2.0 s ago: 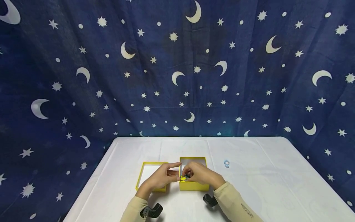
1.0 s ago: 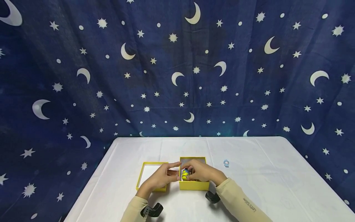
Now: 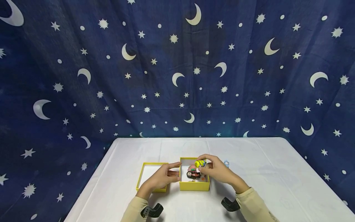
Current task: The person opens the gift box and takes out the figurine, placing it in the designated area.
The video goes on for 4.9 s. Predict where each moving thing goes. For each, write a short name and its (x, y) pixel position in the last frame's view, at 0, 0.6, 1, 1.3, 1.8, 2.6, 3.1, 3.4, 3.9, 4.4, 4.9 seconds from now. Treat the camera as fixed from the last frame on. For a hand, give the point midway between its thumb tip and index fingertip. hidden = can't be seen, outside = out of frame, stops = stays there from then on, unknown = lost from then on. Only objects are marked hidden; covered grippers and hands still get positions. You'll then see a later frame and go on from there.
yellow and blue minion figurine: (201, 164) (212, 155) (218, 151) (222, 150) (229, 148) (234, 150) (234, 150) (237, 149) (239, 152) (239, 155) (237, 156)
right hand: (199, 166) (212, 154) (219, 148) (223, 148) (228, 147) (234, 146) (234, 148) (238, 147) (240, 149) (240, 152) (240, 154)

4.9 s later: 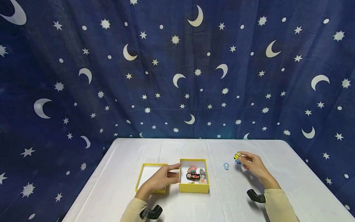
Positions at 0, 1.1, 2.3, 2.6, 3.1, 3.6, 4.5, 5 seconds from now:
yellow and blue minion figurine: (237, 158) (234, 165) stops
right hand: (240, 156) (236, 164) (237, 163) (238, 163) (238, 163) (241, 159) (235, 153) (226, 154)

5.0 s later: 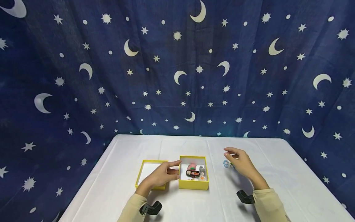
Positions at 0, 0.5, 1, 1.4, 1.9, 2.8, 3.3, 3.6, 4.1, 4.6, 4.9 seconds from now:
black-haired girl figurine in a kimono: (193, 173) (193, 173) (193, 173) (193, 173) (193, 173) (193, 174) (193, 176) (193, 177) (193, 177) (191, 170) (190, 167)
right hand: (226, 152) (215, 157) (208, 161) (205, 163) (197, 164) (194, 174) (193, 177) (193, 178) (193, 177) (192, 170) (190, 164)

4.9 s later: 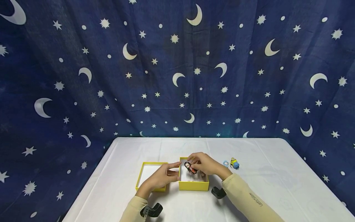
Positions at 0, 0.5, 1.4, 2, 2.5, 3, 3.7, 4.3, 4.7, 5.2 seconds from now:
black-haired girl figurine in a kimono: (190, 168) (193, 162) (198, 161) (203, 160) (211, 155) (220, 152) (230, 151) (238, 152) (242, 154) (243, 157)
right hand: (190, 165) (191, 158) (198, 157) (204, 156) (212, 152) (221, 148) (232, 146) (240, 147) (244, 150) (246, 154)

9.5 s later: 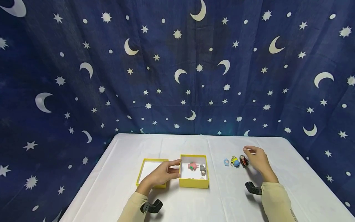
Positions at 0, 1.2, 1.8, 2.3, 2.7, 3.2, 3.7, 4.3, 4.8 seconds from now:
right hand: (247, 148) (216, 154) (205, 160) (202, 161) (199, 161) (195, 160) (189, 166) (188, 170) (191, 170)

